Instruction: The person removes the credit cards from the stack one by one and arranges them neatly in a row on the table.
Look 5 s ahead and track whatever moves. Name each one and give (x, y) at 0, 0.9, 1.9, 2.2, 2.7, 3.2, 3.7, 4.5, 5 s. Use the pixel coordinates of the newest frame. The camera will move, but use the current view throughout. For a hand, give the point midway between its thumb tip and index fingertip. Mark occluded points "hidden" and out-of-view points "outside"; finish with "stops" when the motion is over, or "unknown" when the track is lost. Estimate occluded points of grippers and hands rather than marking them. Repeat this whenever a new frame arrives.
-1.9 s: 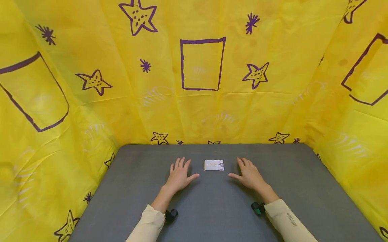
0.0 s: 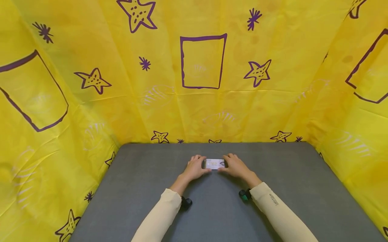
white credit card: (215, 164) (214, 164) (214, 163) (214, 163) (213, 164) (209, 165) (203, 169) (186, 176) (174, 180)
left hand: (207, 165) (208, 166) (209, 165) (209, 165) (207, 166) (203, 167) (196, 171) (178, 179) (166, 183)
right hand: (218, 165) (217, 166) (216, 165) (217, 165) (217, 165) (213, 168) (207, 171) (190, 178) (178, 182)

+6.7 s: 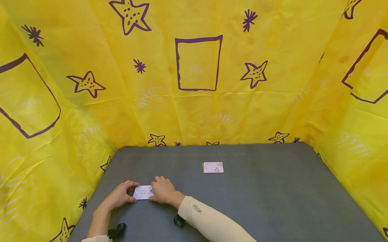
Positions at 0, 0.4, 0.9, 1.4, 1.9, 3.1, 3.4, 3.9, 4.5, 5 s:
left hand: (134, 196) (134, 197) (135, 196) (135, 197) (138, 189) (172, 167) (182, 166) (195, 167) (205, 167) (206, 168)
right hand: (147, 196) (147, 197) (147, 197) (147, 196) (151, 190) (182, 166) (192, 163) (205, 162) (214, 167) (215, 169)

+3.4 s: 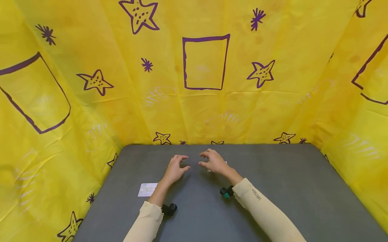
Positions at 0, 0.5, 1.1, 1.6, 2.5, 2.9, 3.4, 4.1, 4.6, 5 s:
left hand: (187, 164) (200, 165) (210, 165) (210, 167) (211, 168) (211, 167) (211, 167) (211, 167) (209, 166) (207, 168)
right hand: (197, 161) (210, 161) (219, 167) (220, 168) (220, 167) (220, 168) (220, 167) (220, 166) (218, 166) (217, 167)

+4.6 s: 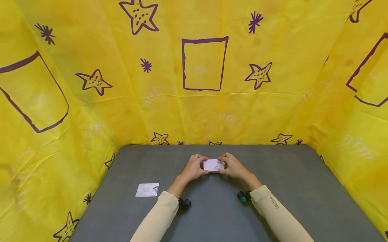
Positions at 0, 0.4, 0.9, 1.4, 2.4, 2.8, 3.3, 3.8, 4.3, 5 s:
pale pink credit card: (213, 165) (211, 166) (208, 167) (203, 169) (188, 174) (182, 176) (176, 180) (172, 184) (170, 186) (169, 186)
left hand: (207, 167) (205, 168) (202, 169) (195, 170) (179, 176) (172, 179) (166, 184) (162, 188) (160, 190) (158, 191)
right hand: (216, 167) (215, 168) (213, 169) (207, 171) (192, 176) (185, 179) (179, 183) (175, 187) (173, 190) (172, 191)

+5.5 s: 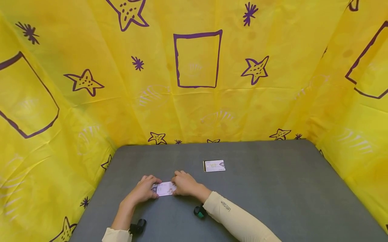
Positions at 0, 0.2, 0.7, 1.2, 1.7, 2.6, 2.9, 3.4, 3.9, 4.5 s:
left hand: (156, 192) (157, 192) (158, 188) (169, 175) (180, 169) (200, 165) (204, 166) stops
right hand: (170, 192) (169, 192) (169, 186) (179, 176) (192, 167) (210, 164) (213, 166) (217, 167) stops

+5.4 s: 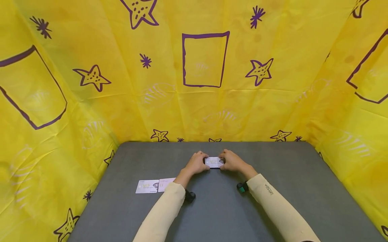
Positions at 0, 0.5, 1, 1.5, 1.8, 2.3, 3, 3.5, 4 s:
white credit card: (214, 162) (214, 161) (214, 162) (213, 161) (211, 161) (210, 162) (207, 166) (205, 169) (202, 172)
left hand: (208, 164) (207, 163) (207, 163) (205, 162) (204, 162) (202, 164) (199, 168) (195, 171) (192, 175)
right hand: (217, 164) (218, 164) (218, 163) (217, 162) (216, 162) (214, 164) (211, 168) (208, 170) (204, 173)

